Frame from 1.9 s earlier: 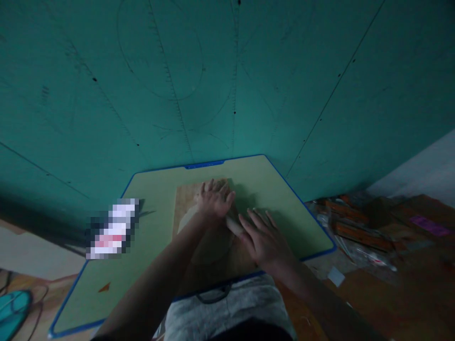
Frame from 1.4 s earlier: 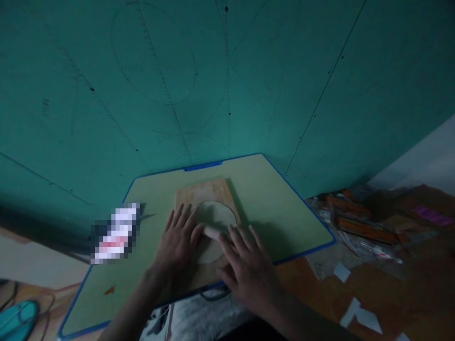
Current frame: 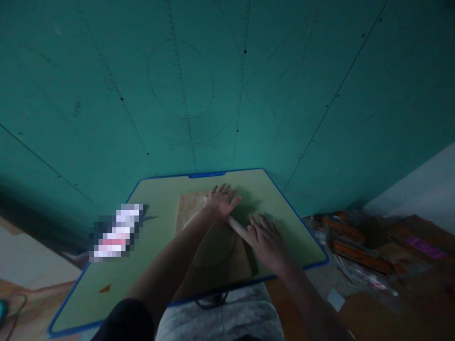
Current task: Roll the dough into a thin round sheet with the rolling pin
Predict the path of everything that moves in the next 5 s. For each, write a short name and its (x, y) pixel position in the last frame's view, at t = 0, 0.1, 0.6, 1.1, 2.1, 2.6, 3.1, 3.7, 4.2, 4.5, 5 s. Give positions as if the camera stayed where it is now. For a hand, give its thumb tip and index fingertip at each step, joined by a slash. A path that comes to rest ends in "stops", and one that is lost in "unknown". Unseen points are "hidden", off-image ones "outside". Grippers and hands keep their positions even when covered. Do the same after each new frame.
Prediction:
wooden rolling pin: (237, 226) (229, 231) (208, 246) (180, 244) (212, 241) (238, 236) (210, 223) (214, 248) (212, 213) (212, 210) (212, 231)
left hand: (238, 198)/(236, 194) (226, 208)/(226, 205) (198, 289)/(200, 256) (163, 271)/(167, 254) (205, 281)/(215, 247) (243, 283)/(256, 253) (199, 224)/(197, 211) (210, 280)/(202, 247) (199, 193)/(191, 190) (199, 192)/(195, 189) (202, 226)/(192, 212)
right hand: (248, 234)/(241, 223) (241, 244)/(237, 227) (214, 241)/(217, 217) (160, 217)/(160, 207) (192, 211)/(193, 207) (239, 220)/(232, 210) (219, 207)/(215, 200) (230, 253)/(225, 230) (220, 187)/(220, 189) (219, 186)/(219, 188) (222, 216)/(218, 204)

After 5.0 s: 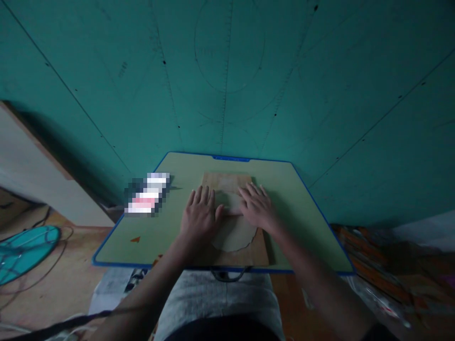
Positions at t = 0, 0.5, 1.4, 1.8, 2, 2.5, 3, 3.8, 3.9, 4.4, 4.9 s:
wooden rolling pin: (230, 212) (228, 196) (229, 212) (228, 207) (228, 219) (231, 217) (235, 235) (233, 239) (236, 246) (242, 257) (209, 257)
left hand: (222, 205)/(214, 190) (219, 177)/(212, 175) (223, 213)/(215, 199) (220, 201)/(214, 191) (222, 233)/(215, 214) (220, 204)/(218, 200) (230, 263)/(230, 233) (230, 259)/(224, 226) (232, 276)/(226, 239) (223, 318)/(231, 275) (196, 314)/(203, 279)
right hand: (241, 200)/(239, 188) (241, 175)/(237, 174) (239, 201)/(237, 190) (236, 196)/(236, 187) (243, 219)/(238, 203) (243, 210)/(237, 201) (249, 225)/(244, 208) (247, 228)/(244, 210) (250, 243)/(248, 219) (256, 268)/(250, 236) (178, 235)/(171, 218)

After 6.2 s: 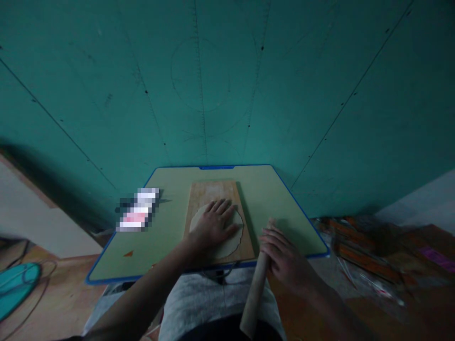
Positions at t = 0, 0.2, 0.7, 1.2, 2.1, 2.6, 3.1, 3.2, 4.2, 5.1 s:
wooden rolling pin: (260, 275) (269, 262) (277, 244) (275, 238) (273, 219) (272, 205) (254, 204) (236, 210) (222, 206) (220, 223)
left hand: (238, 225)/(235, 207) (231, 215)/(230, 209) (226, 207)/(228, 208) (227, 208)/(229, 210) (226, 217)/(223, 199) (220, 215)/(215, 201) (174, 199)/(176, 208) (181, 202)/(181, 212) (217, 190)/(212, 182) (208, 212)/(207, 206)
right hand: (270, 253)/(257, 250) (284, 250)/(271, 241) (289, 241)/(281, 232) (291, 236)/(284, 227) (288, 223)/(285, 216) (282, 218)/(282, 212) (264, 215)/(261, 210) (248, 218)/(243, 211) (229, 193)/(229, 187) (229, 214)/(229, 204)

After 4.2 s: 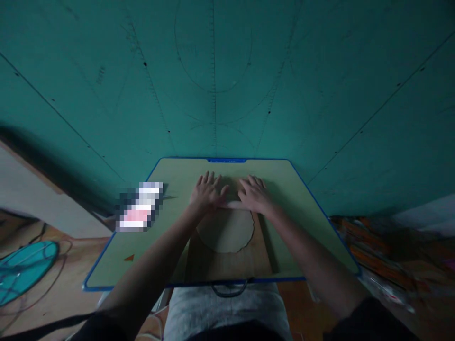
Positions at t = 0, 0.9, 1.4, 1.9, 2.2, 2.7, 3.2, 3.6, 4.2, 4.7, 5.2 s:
wooden rolling pin: (231, 205) (229, 226) (224, 254) (229, 227) (232, 213) (230, 208) (230, 205) (229, 231) (211, 242) (233, 242) (196, 230)
left hand: (227, 187)/(220, 177) (216, 214)/(215, 205) (210, 281)/(208, 247) (222, 225)/(212, 204) (221, 201)/(215, 189) (222, 191)/(216, 183) (224, 192)/(219, 189) (221, 271)/(222, 243) (206, 288)/(211, 259) (215, 293)/(225, 266) (198, 210)/(205, 203)
right hand: (239, 190)/(239, 183) (240, 217)/(239, 204) (241, 258)/(236, 231) (239, 210)/(240, 205) (244, 189)/(244, 191) (237, 205)/(239, 191) (236, 202)/(238, 189) (238, 232)/(233, 212) (191, 216)/(187, 205) (217, 217)/(211, 196) (195, 244)/(190, 225)

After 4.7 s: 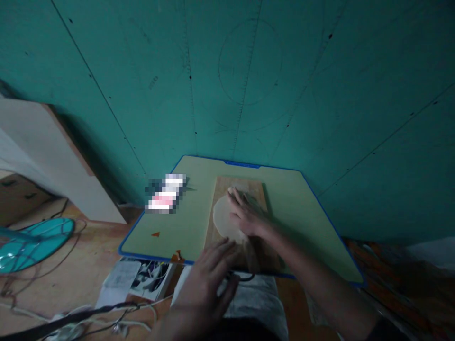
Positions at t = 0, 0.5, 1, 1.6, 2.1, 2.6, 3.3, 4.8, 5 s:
wooden rolling pin: (245, 237) (212, 221) (240, 208) (238, 205) (235, 209) (219, 222) (209, 229) (231, 219) (247, 214)
left hand: (229, 275)/(240, 253) (217, 203)/(221, 199) (238, 192)/(232, 197) (232, 193)/(232, 185) (234, 194)/(232, 192) (207, 207)/(209, 194) (213, 201)/(214, 191) (202, 211)/(203, 204) (211, 222)/(212, 209)
right hand: (230, 213)/(225, 194) (210, 234)/(206, 217) (245, 209)/(249, 206) (241, 208)/(244, 196) (242, 221)/(238, 204) (209, 269)/(200, 238) (195, 283)/(190, 267) (241, 250)/(230, 236) (259, 247)/(247, 232)

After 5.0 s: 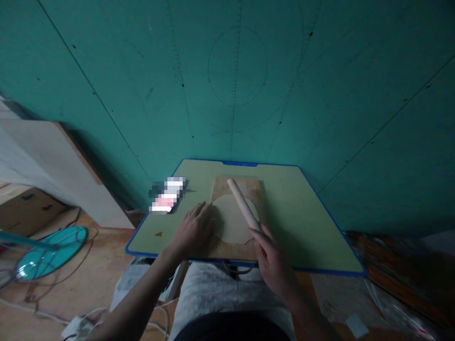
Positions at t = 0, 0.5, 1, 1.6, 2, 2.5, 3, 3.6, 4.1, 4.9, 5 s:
wooden rolling pin: (246, 210) (295, 207) (293, 207) (279, 198) (273, 197) (274, 198) (274, 199) (275, 198) (270, 197) (277, 197) (269, 192)
left hand: (212, 220)/(212, 208) (237, 230)/(230, 206) (248, 230)/(239, 205) (248, 204)/(248, 196) (242, 199)/(244, 197) (243, 195)/(243, 196) (241, 195)/(242, 197) (246, 192)/(251, 192) (250, 208)/(249, 194) (192, 194)/(198, 180) (196, 190)/(202, 174)
right hand: (258, 241)/(246, 228) (297, 229)/(292, 226) (296, 230)/(291, 226) (279, 217)/(274, 211) (275, 218)/(270, 213) (275, 218)/(270, 213) (275, 217)/(270, 213) (276, 217)/(271, 213) (274, 218)/(270, 213) (280, 212)/(273, 206) (277, 211)/(271, 201)

